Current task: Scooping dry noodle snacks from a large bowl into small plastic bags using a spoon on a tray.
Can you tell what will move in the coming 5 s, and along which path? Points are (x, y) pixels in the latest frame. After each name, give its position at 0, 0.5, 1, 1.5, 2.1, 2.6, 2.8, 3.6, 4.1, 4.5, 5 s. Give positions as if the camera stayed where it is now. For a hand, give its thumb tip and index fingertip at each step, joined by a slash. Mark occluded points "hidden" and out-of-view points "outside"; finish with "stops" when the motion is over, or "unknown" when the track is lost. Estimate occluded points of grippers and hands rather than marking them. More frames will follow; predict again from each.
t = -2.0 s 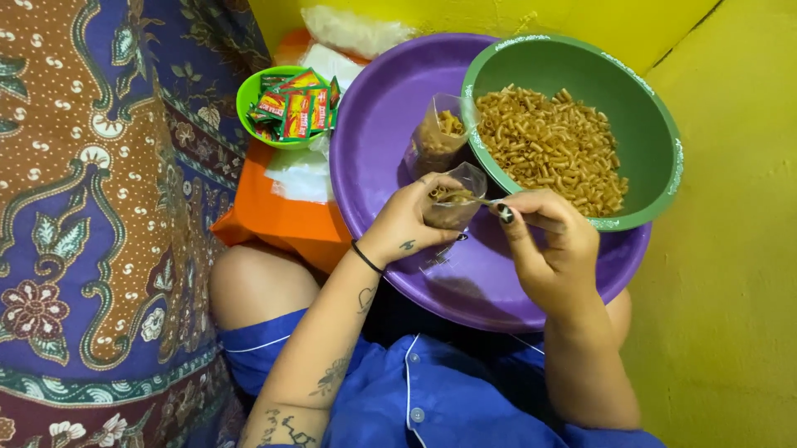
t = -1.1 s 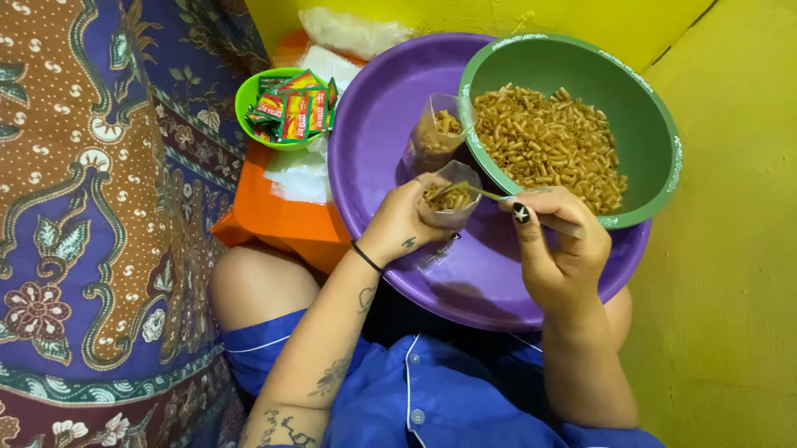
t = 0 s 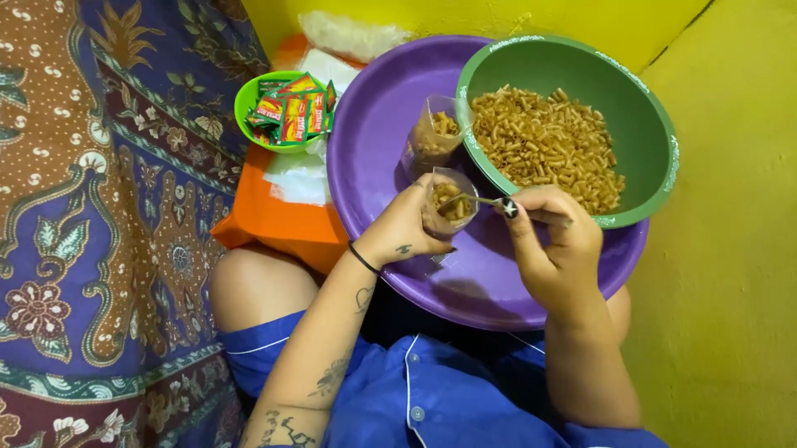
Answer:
metal spoon: (496, 203) (489, 204) (499, 199) (488, 207) (603, 171) (565, 201) stops
left hand: (456, 249)/(452, 188) (459, 241)/(453, 184) (455, 248)/(452, 190) (458, 241)/(448, 185) (453, 234)/(448, 189) (461, 236)/(448, 179) (458, 232)/(436, 166) (433, 253)/(413, 173) (434, 241)/(417, 183) stops
right hand: (508, 206)/(505, 213) (501, 207)/(496, 215) (516, 202)/(510, 209) (497, 207)/(495, 219) (630, 191)/(638, 190) (581, 184)/(602, 173) (581, 213)/(621, 194) (481, 263)/(485, 252) (423, 245)/(437, 192) (428, 243)/(447, 187) (426, 246)/(446, 185)

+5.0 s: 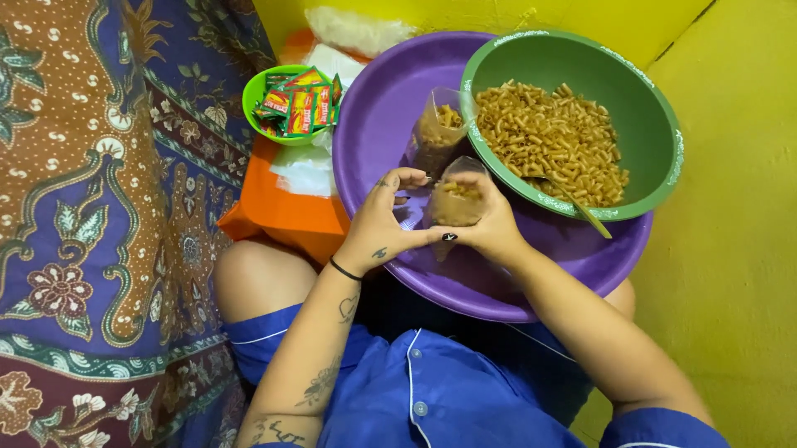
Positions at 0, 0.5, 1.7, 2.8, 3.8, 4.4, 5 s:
left hand: (441, 237)/(423, 179) (440, 239)/(422, 179) (437, 235)/(434, 195) (476, 250)/(449, 184) (459, 237)/(451, 183) (458, 235)/(450, 180) (453, 231)/(451, 182)
right hand: (431, 240)/(452, 180) (434, 239)/(454, 177) (440, 239)/(458, 188) (434, 251)/(458, 190) (434, 245)/(452, 196) (440, 237)/(453, 197) (454, 231)/(471, 163)

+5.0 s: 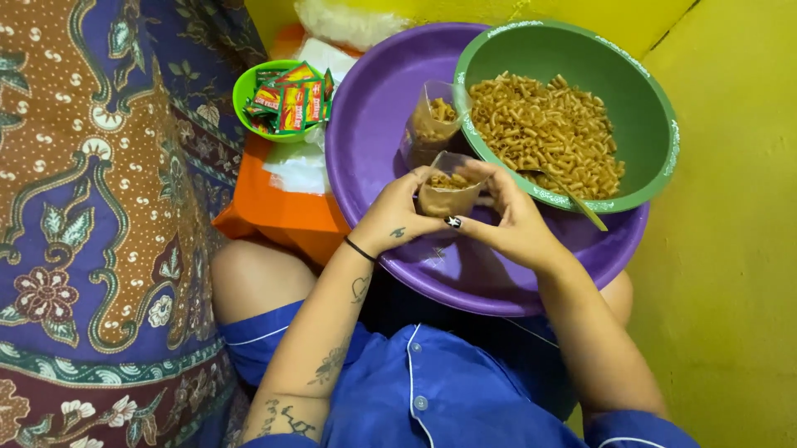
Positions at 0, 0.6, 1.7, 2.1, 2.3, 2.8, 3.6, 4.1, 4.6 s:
metal spoon: (565, 193) (565, 193) (565, 193) (566, 154) (574, 150) (592, 158) (574, 150) hidden (559, 137)
left hand: (450, 228)/(447, 178) (454, 243)/(454, 182) (456, 236)/(437, 152) (461, 224)/(452, 191) (460, 240)/(421, 158) (456, 245)/(432, 156) (452, 243)/(443, 168) (452, 235)/(449, 175) (459, 240)/(442, 168)
right hand: (451, 228)/(467, 158) (457, 177)/(465, 158) (574, 237)/(572, 185) (582, 159)/(580, 146) (580, 148)/(577, 146) (625, 142)/(621, 144) (623, 113)/(610, 116) (589, 149)/(582, 141) (574, 134)/(564, 136)

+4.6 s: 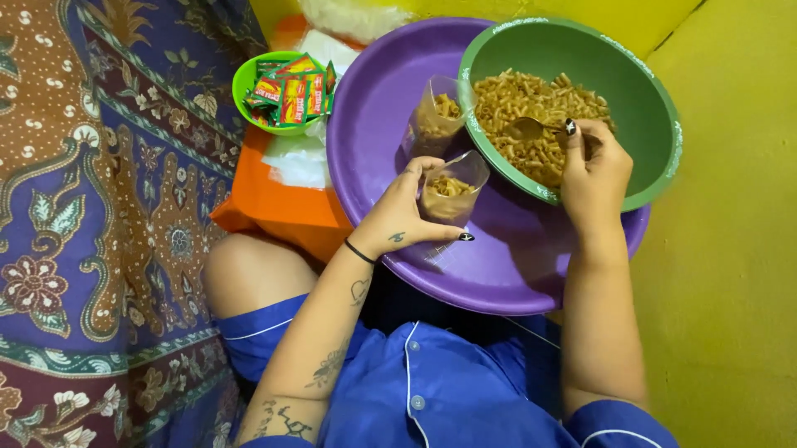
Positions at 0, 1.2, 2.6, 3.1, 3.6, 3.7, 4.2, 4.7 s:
metal spoon: (563, 129) (552, 141) (500, 185) (499, 182) (491, 183) (489, 183) (479, 191) (479, 183)
left hand: (457, 236)/(441, 163) (454, 242)/(444, 167) (456, 227)/(447, 181) (454, 239)/(452, 182) (459, 236)/(453, 183) (459, 234)/(453, 181) (455, 230)/(450, 188) (459, 232)/(452, 181)
right hand: (575, 131)/(564, 133) (595, 127)/(592, 122) (525, 182)/(515, 192) (518, 183)/(509, 193) (524, 183)/(516, 191) (513, 184)/(506, 191) (505, 188)/(500, 196) (518, 182)/(511, 189)

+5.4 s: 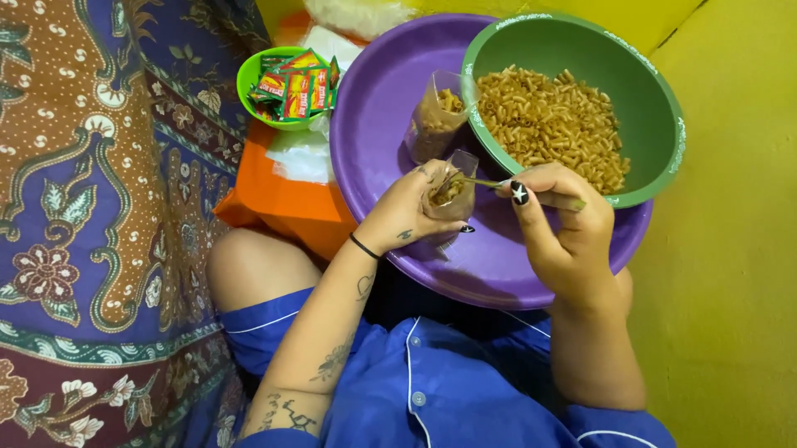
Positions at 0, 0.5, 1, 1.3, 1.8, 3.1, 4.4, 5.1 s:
metal spoon: (496, 184) (483, 188) (489, 188) (485, 189) (497, 184) (507, 184) (505, 183) (512, 179)
right hand: (514, 185)/(508, 193) (494, 190)/(497, 193) (505, 188)/(502, 195) (501, 189)/(498, 195) (512, 183)/(509, 191) (523, 181)/(517, 190) (521, 184)/(520, 193) (531, 182)/(524, 189)

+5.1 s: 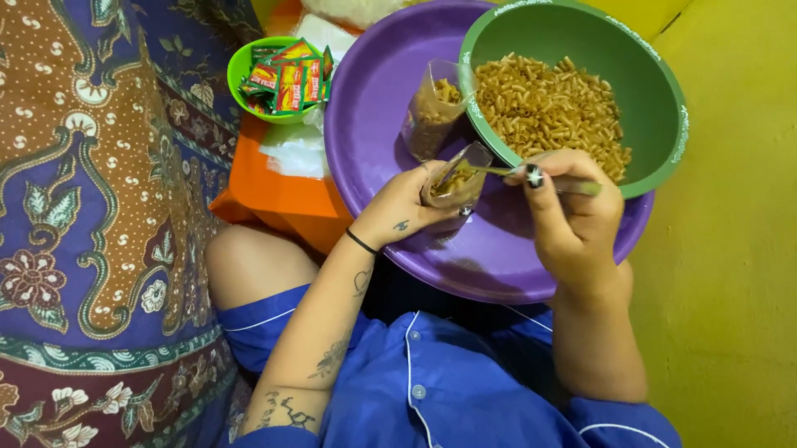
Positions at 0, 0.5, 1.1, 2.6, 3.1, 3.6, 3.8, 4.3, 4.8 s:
metal spoon: (508, 172) (494, 177) (509, 175) (579, 133) (559, 139) (567, 152) (571, 148) (579, 146) (558, 152)
left hand: (463, 216)/(459, 168) (459, 224)/(457, 171) (455, 234)/(455, 169) (456, 224)/(456, 178) (464, 229)/(456, 155) (476, 205)/(472, 197) (474, 205)/(463, 180) (433, 162)/(427, 134) (455, 231)/(450, 160)
right hand: (528, 174)/(520, 182) (509, 176)/(509, 184) (528, 176)/(526, 189) (645, 140)/(640, 125) (577, 135)/(564, 137) (601, 137)/(584, 145) (616, 135)/(596, 144) (624, 139)/(619, 138) (607, 146)/(605, 142)

